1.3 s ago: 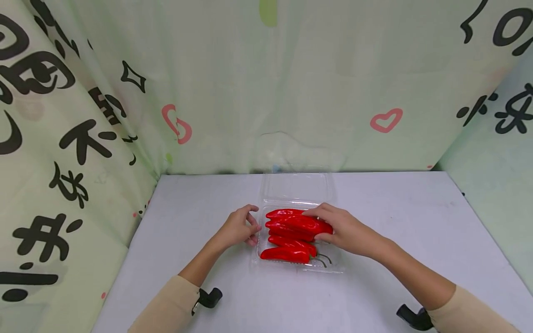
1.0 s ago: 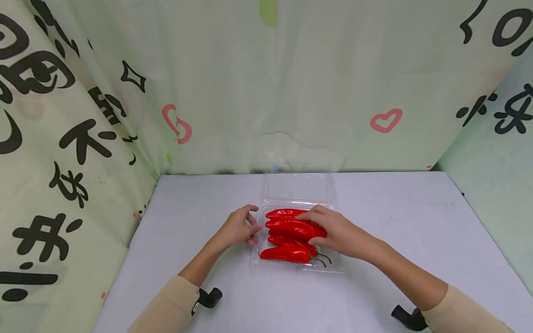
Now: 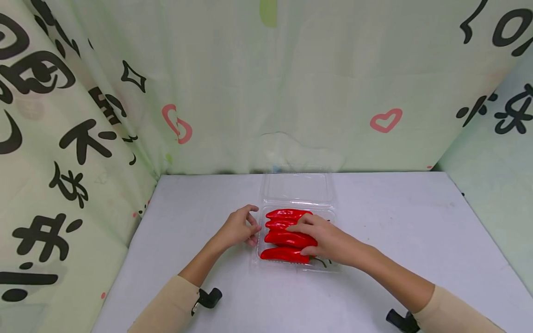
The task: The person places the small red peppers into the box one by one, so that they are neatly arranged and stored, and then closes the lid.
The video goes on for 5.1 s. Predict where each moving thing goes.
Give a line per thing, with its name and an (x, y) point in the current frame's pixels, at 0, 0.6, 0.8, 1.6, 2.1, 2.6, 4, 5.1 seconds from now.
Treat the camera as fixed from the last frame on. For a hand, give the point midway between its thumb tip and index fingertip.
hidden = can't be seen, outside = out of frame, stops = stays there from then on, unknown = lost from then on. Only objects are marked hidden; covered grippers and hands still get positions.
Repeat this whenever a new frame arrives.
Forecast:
right hand: (304, 241) (304, 241) (302, 241) (313, 239) stops

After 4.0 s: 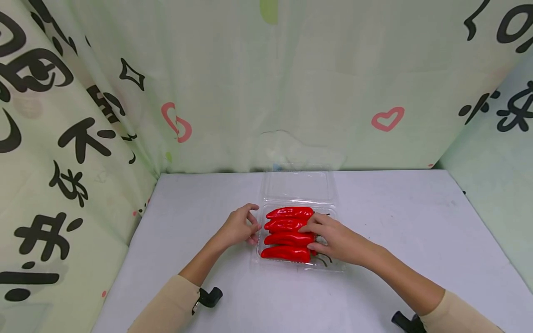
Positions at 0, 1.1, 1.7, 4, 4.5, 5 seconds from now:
right hand: (314, 240) (315, 236) (321, 222) unknown

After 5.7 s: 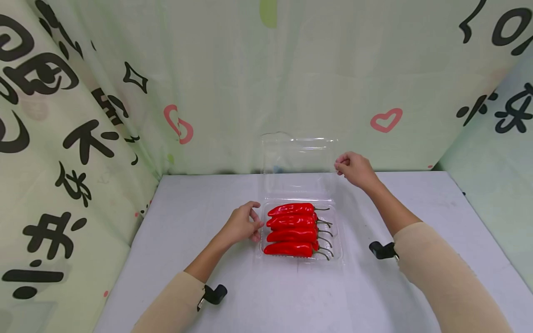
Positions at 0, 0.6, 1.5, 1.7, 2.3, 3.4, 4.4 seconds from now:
clear plastic clamshell box: (300, 216) (301, 208) (299, 202) (299, 204) (300, 206) stops
left hand: (274, 214) (275, 207) (275, 198) (275, 197) (273, 197) (269, 212) (274, 235)
right hand: (345, 165) (348, 161) (351, 176) (352, 182) (353, 192) (352, 212) (352, 220)

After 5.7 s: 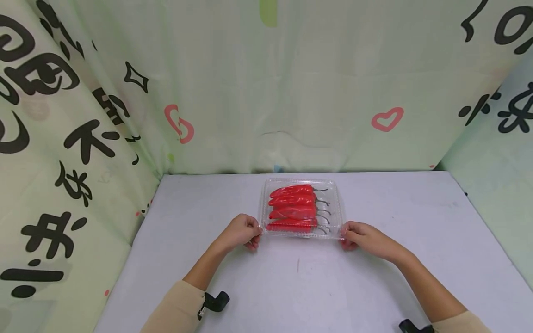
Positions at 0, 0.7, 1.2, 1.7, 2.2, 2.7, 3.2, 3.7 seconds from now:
left hand: (271, 232) (272, 232) (272, 233) (272, 233) (273, 233) (273, 232) (271, 229) (263, 214)
right hand: (349, 235) (349, 236) (351, 236) (350, 236) (351, 235) (350, 235) (352, 233) (363, 217)

